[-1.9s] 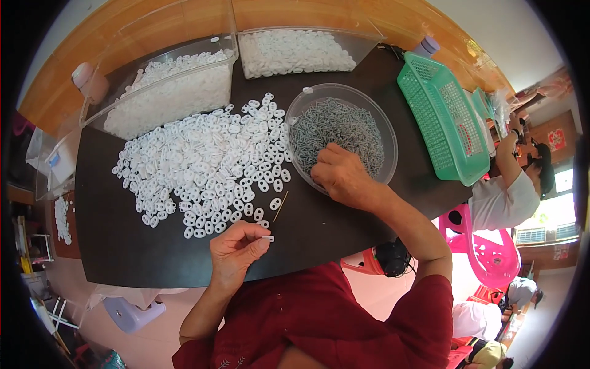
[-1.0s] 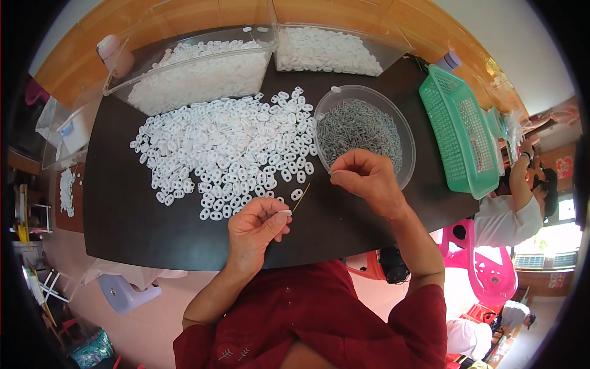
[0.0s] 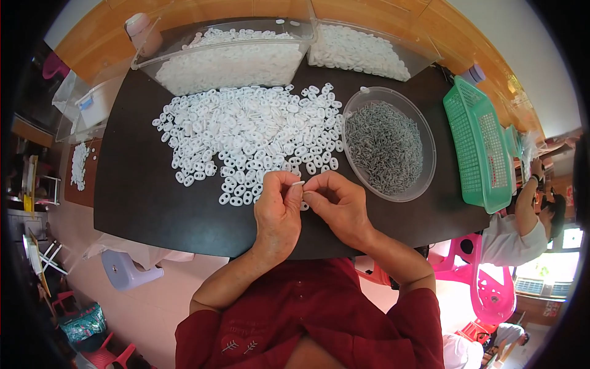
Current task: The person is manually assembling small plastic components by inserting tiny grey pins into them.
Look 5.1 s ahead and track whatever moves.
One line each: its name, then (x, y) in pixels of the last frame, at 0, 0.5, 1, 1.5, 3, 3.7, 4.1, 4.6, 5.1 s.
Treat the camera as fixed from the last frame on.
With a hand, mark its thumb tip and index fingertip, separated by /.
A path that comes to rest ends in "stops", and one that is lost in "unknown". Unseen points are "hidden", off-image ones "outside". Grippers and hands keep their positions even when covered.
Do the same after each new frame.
white oval plastic piece: (298, 184) (279, 177) (281, 184) (286, 193) (294, 208) (287, 205) (288, 207) (288, 208) (289, 218)
tiny grey pin: (303, 191) (310, 184) (314, 185) (301, 194) hidden (296, 209) (294, 209) (294, 211) (288, 208)
left hand: (299, 186)/(293, 181) (281, 181)/(277, 178) (282, 187)/(278, 183) (285, 193)/(285, 192) (290, 210)/(282, 184) (285, 205)/(288, 204) (286, 209)/(289, 205) (289, 211)/(290, 207) (290, 222)/(291, 216)
right hand: (306, 197)/(306, 189) (314, 185)/(311, 170) (316, 187)/(314, 178) (307, 198)/(306, 194) (303, 209)/(304, 205) (306, 211)/(305, 206) (301, 212)/(300, 206) (300, 211)/(300, 208) (297, 221)/(298, 220)

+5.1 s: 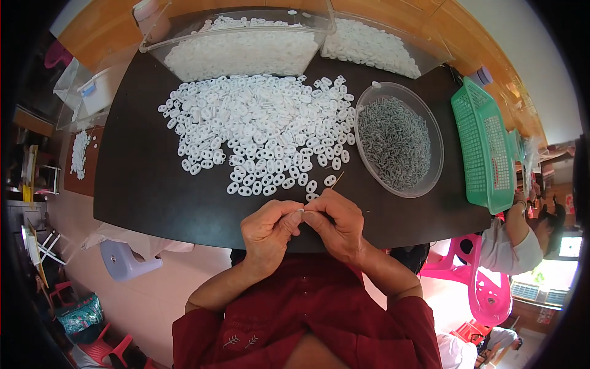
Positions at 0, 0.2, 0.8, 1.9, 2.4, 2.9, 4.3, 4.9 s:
white oval plastic piece: (300, 210) (299, 211) (282, 195) (295, 196) (294, 198) (293, 198) (298, 204) (300, 208)
white oval plastic piece: (313, 196) (313, 196) (313, 196) (313, 192) (306, 190) (304, 190) (299, 198) (300, 202)
left hand: (300, 214)/(301, 207) (299, 214)/(299, 209) (278, 194)/(282, 193) (292, 199)/(294, 190) (293, 201)/(293, 193) (295, 201)/(292, 193) (295, 205)/(294, 188) (291, 206)/(294, 192)
right hand: (307, 213)/(309, 212) (304, 214)/(307, 212) (330, 193)/(324, 183) (321, 194)/(317, 190) (316, 191)/(310, 182) (313, 193)/(308, 185) (303, 214)/(304, 194) (302, 215)/(306, 194)

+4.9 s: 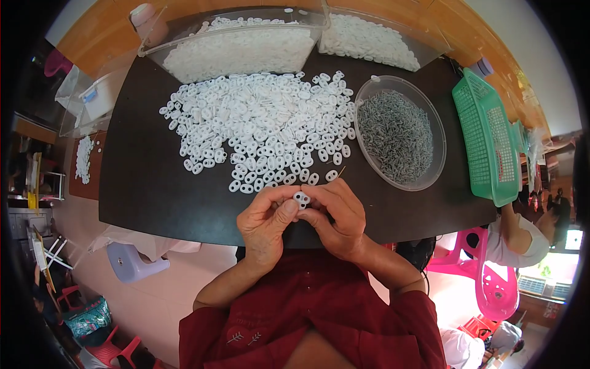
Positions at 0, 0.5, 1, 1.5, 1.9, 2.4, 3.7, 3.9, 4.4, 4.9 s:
white oval plastic piece: (301, 204) (301, 204) (297, 208) (294, 210) (302, 206) outside hidden hidden hidden hidden
white oval plastic piece: (301, 198) (301, 200) (296, 205) (293, 207) (303, 204) outside hidden hidden hidden hidden
left hand: (293, 202)/(295, 188) (293, 205)/(295, 190) (287, 209)/(290, 197) (285, 211)/(288, 200) (294, 209)/(294, 195) (292, 203)/(295, 191) (239, 191)/(240, 182) (220, 181)/(221, 171) (223, 169)/(226, 155) (225, 162)/(232, 154)
right hand: (304, 211)/(307, 189) (300, 212)/(307, 190) (294, 214)/(302, 194) (293, 215)/(300, 196) (306, 209)/(310, 194) outside (330, 161)/(334, 162) (335, 164)/(338, 163) (334, 180)/(333, 178) (336, 182)/(333, 178)

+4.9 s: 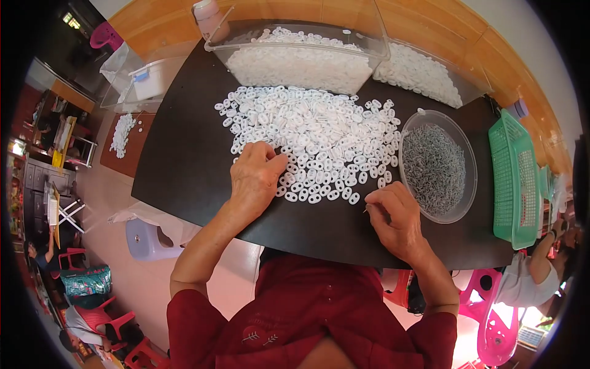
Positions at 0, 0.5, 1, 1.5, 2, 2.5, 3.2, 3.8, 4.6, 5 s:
white oval plastic piece: hidden hidden (330, 197) (336, 208) (334, 209) (334, 211) (333, 210) stops
white oval plastic piece: (354, 198) (354, 198) (354, 198) (354, 198) (354, 198) (354, 198) (354, 198) (354, 198) (371, 196) (368, 196)
left hand: (273, 167)/(281, 161) (273, 171)/(280, 163) (324, 196)/(325, 189) (338, 210)/(342, 209) (335, 211)/(339, 210) (334, 215)/(338, 214) (333, 212)/(337, 210) (334, 211)/(338, 208) unknown
right hand: (374, 204)/(373, 199) (367, 208)/(365, 206) (349, 215)/(348, 209) (348, 212)/(348, 207) (346, 217)/(348, 207) (344, 218)/(344, 208) (343, 211)/(343, 204) (342, 213)/(344, 209) (377, 201)/(377, 190) (375, 199)/(373, 193)

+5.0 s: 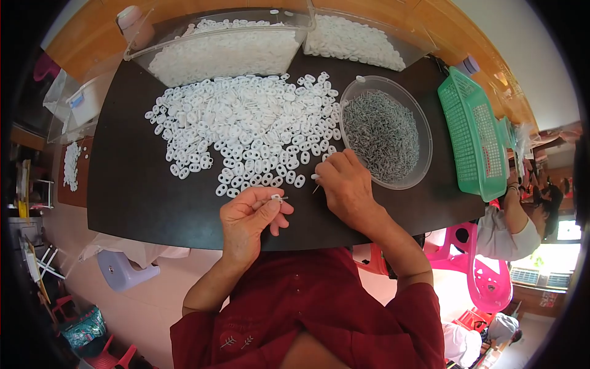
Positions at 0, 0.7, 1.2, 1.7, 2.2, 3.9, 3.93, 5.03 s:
white oval plastic piece: (276, 197) (282, 197) (280, 196) (279, 195) (284, 196) (284, 203) (284, 203) (278, 214)
white oval plastic piece: (315, 176) (299, 189) (294, 189) (293, 188) (287, 191) (285, 197) (285, 197) (281, 207)
right hand: (324, 177)/(320, 171) (306, 190)/(301, 181) (301, 191)/(298, 181) (300, 193)/(298, 181) (297, 196)/(292, 186) (286, 211)/(290, 188) (286, 211)/(290, 188) (280, 215)/(285, 196)

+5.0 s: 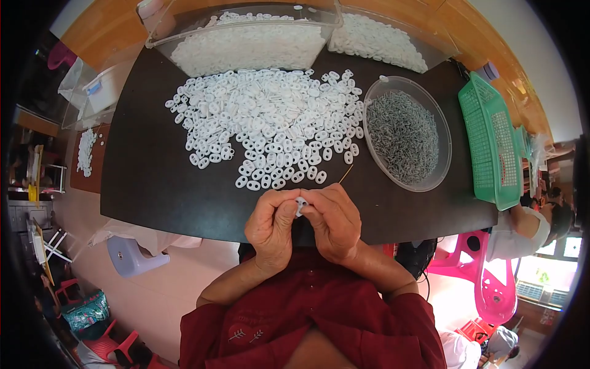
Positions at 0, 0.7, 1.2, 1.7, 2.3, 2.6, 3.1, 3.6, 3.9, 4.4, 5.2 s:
white oval plastic piece: (299, 209) (299, 205) (299, 205) (299, 205) (297, 203) (298, 203) (296, 204) (292, 207) (291, 209) (288, 211) (356, 94)
white oval plastic piece: (301, 202) (297, 198) (297, 199) (298, 199) (297, 196) (298, 198) (296, 199) (290, 203) (290, 205) (288, 208) (356, 91)
left hand: (292, 204)/(294, 193) (289, 207)/(289, 191) (291, 208)/(289, 189) (293, 208)/(289, 189) (291, 203)/(288, 186) (290, 205)/(289, 188) (290, 207)/(289, 190) (281, 209)/(284, 195) (280, 211)/(285, 197) (279, 214)/(282, 201) (267, 195)/(262, 176)
right hand: (300, 210)/(307, 191) (299, 212)/(303, 188) (302, 211)/(305, 189) (308, 203)/(305, 191) (305, 202)/(306, 192) (301, 209)/(304, 193) (297, 210)/(303, 192) (293, 213)/(299, 194) (291, 213)/(297, 196) (288, 215)/(296, 200) (359, 102)/(362, 90)

